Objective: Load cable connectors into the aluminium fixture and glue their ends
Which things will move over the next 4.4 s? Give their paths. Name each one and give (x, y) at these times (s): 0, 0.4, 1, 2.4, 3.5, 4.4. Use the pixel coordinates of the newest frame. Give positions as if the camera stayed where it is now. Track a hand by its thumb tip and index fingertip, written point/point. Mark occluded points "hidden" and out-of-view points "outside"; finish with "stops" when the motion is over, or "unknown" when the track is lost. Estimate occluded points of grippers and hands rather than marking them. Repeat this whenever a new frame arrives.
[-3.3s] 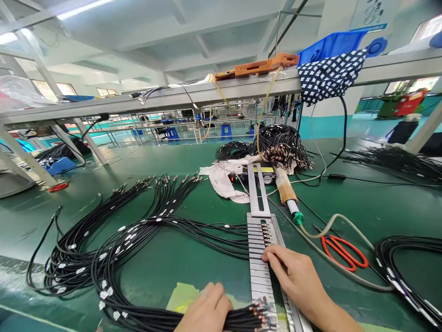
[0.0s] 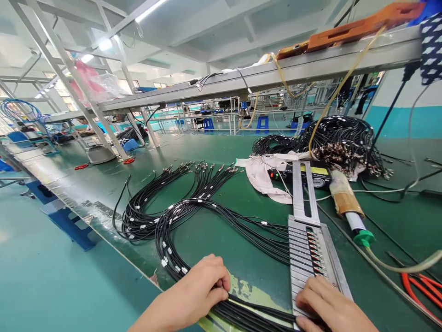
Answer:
small bunch of black cables with metal connectors: (224, 295) (228, 287) (233, 287) (263, 280) (281, 291) (279, 284)
left hand: (222, 294)/(226, 300) (223, 289)/(228, 286) (231, 307)/(232, 300) (268, 284)/(264, 285) (286, 264)/(270, 270) (295, 260)/(289, 264)

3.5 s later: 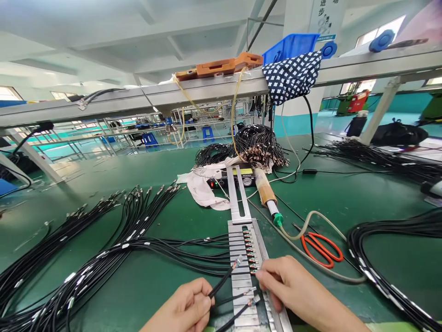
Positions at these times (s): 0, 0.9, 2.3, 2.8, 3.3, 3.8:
small bunch of black cables with metal connectors: (224, 325) (223, 314) (233, 305) (232, 306) (232, 309) (240, 312)
black cable with metal connector: (211, 294) (208, 295) (202, 280) (200, 279) (195, 281) (196, 286)
left hand: (217, 295)/(210, 306) (231, 279)/(228, 287) (229, 273)/(235, 283) (231, 276)/(237, 287) (232, 277)/(239, 288) (230, 292)/(240, 290)
right hand: (257, 274)/(270, 300) (262, 252)/(268, 272) (264, 253)/(269, 272) (260, 254)/(265, 274) (253, 275)/(245, 274) unknown

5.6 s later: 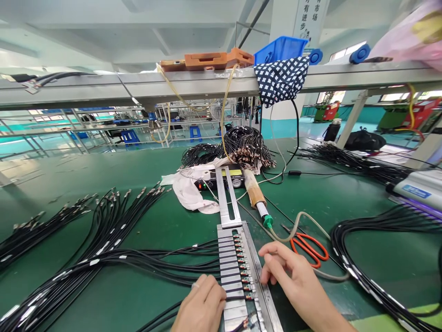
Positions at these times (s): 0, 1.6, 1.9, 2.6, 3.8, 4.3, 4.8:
small bunch of black cables with metal connectors: (233, 329) (218, 318) (223, 316) (229, 321) outside (220, 330) (221, 319)
left hand: (218, 296)/(225, 308) (212, 320)/(219, 327) (215, 302)/(221, 322) (217, 306)/(224, 314) outside unknown
right hand: (264, 255)/(259, 261) (262, 253)/(257, 257) (261, 253)/(257, 259) (258, 275)/(254, 283) (253, 276)/(245, 280) (259, 262)/(255, 271) (260, 260)/(258, 273)

